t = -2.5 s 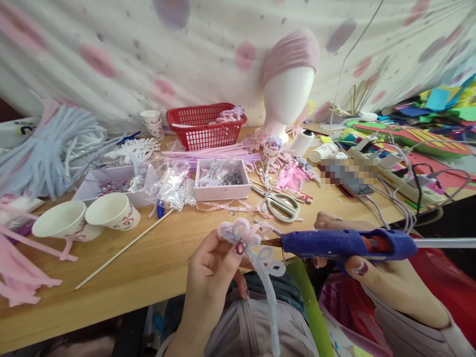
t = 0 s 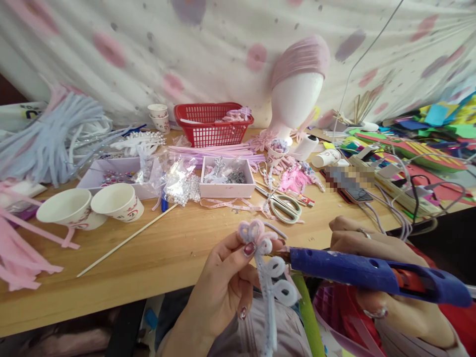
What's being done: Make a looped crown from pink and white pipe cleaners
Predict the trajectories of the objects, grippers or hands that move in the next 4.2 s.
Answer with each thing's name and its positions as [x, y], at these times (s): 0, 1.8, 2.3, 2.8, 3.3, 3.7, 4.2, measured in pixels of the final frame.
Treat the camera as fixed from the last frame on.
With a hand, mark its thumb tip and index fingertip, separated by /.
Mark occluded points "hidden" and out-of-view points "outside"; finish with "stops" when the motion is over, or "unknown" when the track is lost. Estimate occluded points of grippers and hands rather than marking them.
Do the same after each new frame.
blue hot glue gun: [376, 275] [382, 224] [349, 197] [343, 201] stops
looped pink and white pipe cleaner piece: [262, 253] [257, 249] [258, 247] [270, 246] [262, 245] [254, 240] [247, 241]
left hand: [257, 243]/[267, 239] [257, 238]/[254, 235] [259, 235]/[255, 232] [271, 234]/[267, 235] [261, 236]/[255, 231] [251, 236]/[242, 237] [241, 239]/[235, 234]
right hand: [367, 306]/[344, 279] [357, 228]/[349, 230] [332, 189]/[329, 202] [370, 246]/[364, 240] [295, 251]/[279, 239] [284, 233]/[285, 236] [272, 230]/[279, 240]

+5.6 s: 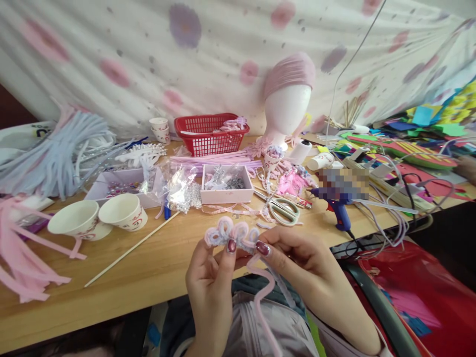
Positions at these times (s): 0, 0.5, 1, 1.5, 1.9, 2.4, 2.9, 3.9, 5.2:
looped pink and white pipe cleaner piece: [241, 240] [242, 240] [241, 240] [241, 239] [241, 239] [249, 232] [250, 228] [247, 232] [249, 240]
left hand: [234, 237]/[229, 231] [238, 238]/[232, 230] [235, 241]/[227, 232] [235, 240]/[230, 233] [235, 241]/[227, 229] [244, 240]/[244, 235] [254, 239]/[257, 244] [253, 238]/[254, 248] [256, 255]/[259, 265]
right hand: [257, 245]/[249, 257] [262, 242]/[261, 257] [262, 246]/[251, 247] [258, 243]/[250, 246] [258, 242]/[257, 245] [266, 238]/[282, 241] [261, 235]/[276, 241] [260, 242]/[275, 249] [270, 273]/[256, 249]

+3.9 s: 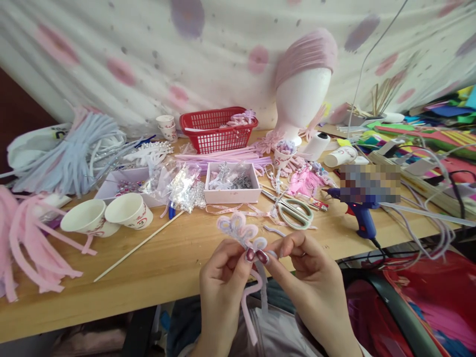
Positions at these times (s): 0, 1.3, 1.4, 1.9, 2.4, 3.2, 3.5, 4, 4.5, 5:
looped pink and white pipe cleaner piece: [249, 239] [249, 249] [250, 249] [228, 250] [228, 246] [227, 247] [227, 248] [233, 223] stops
left hand: [255, 247]/[256, 257] [257, 266]/[260, 278] [259, 269]/[262, 282] [232, 253]/[228, 263] [224, 251]/[226, 259] [219, 251]/[223, 260] [218, 253]/[223, 261] [232, 226]/[229, 231] stops
right hand: [264, 251]/[281, 260] [271, 294]/[257, 261] [267, 292]/[253, 259] [271, 250]/[253, 238] [255, 264]/[234, 242] [250, 262]/[234, 246] [249, 263]/[235, 247] [254, 225]/[253, 223] [246, 225]/[245, 222] [246, 223]/[246, 222]

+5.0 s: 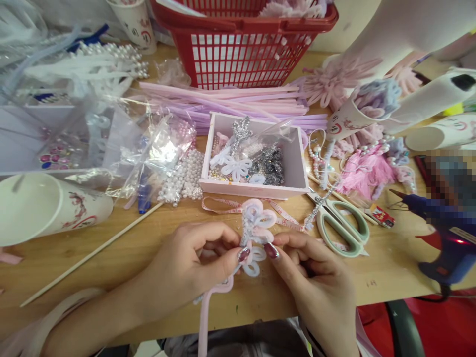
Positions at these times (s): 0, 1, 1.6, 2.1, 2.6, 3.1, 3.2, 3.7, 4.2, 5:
looped pink and white pipe cleaner piece: [251, 244] [250, 241] [248, 238] [250, 252] [248, 285] [252, 288] [250, 286] [251, 310] [257, 284] [226, 273]
left hand: [243, 252]/[243, 259] [250, 246]/[246, 253] [251, 246]/[244, 251] [250, 256]/[242, 259] [251, 306]/[245, 270] [254, 313]/[251, 272] [256, 309]/[252, 269] [261, 345]/[241, 285] [270, 310]/[249, 278] [219, 266]/[204, 289]
right hand: [267, 244]/[267, 242] [269, 243]/[264, 239] [296, 235]/[285, 220] [354, 258]/[356, 260] [332, 284]/[298, 244] outside/[359, 319] outside/[356, 321] unknown

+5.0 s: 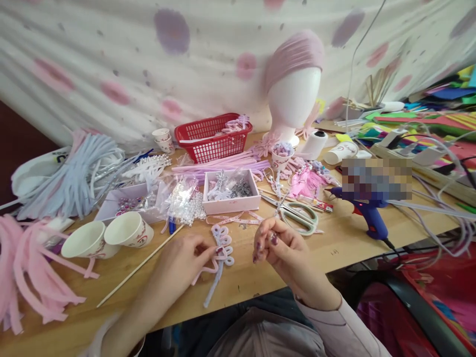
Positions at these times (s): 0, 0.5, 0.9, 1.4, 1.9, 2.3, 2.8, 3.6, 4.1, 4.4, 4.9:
left hand: [219, 250]/[212, 263] [264, 262]/[257, 271] [267, 277]/[261, 285] [224, 276]/[232, 297] unknown
right hand: [269, 236]/[262, 235] [255, 265]/[264, 265] [260, 273]/[265, 276] [257, 271]/[264, 280] [245, 266]/[246, 293] [248, 302]/[261, 279] [255, 278]/[274, 266] [253, 281]/[275, 266] [258, 263]/[284, 256] [264, 232]/[273, 242] [239, 249]/[237, 251]

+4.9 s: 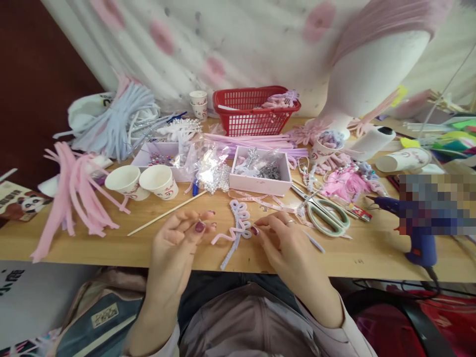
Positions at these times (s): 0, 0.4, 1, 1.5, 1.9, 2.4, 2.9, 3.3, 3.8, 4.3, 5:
left hand: [206, 220]/[198, 219] [199, 218]/[199, 217] [215, 233]/[225, 231] [203, 230]/[211, 222] [209, 234]/[217, 229] [222, 242]/[236, 238] [230, 254]/[230, 252] [224, 252]/[229, 253] [221, 255]/[233, 257] [226, 265]/[238, 271] [227, 258]/[234, 261]
right hand: [258, 228]/[255, 229] [255, 225]/[253, 224] [238, 232]/[225, 230] [274, 213]/[260, 215] [237, 233]/[233, 228] [254, 217]/[250, 236] [222, 260]/[230, 263] [232, 253]/[240, 261] [230, 261]/[231, 266] [235, 270]/[238, 276] [244, 267]/[249, 272]

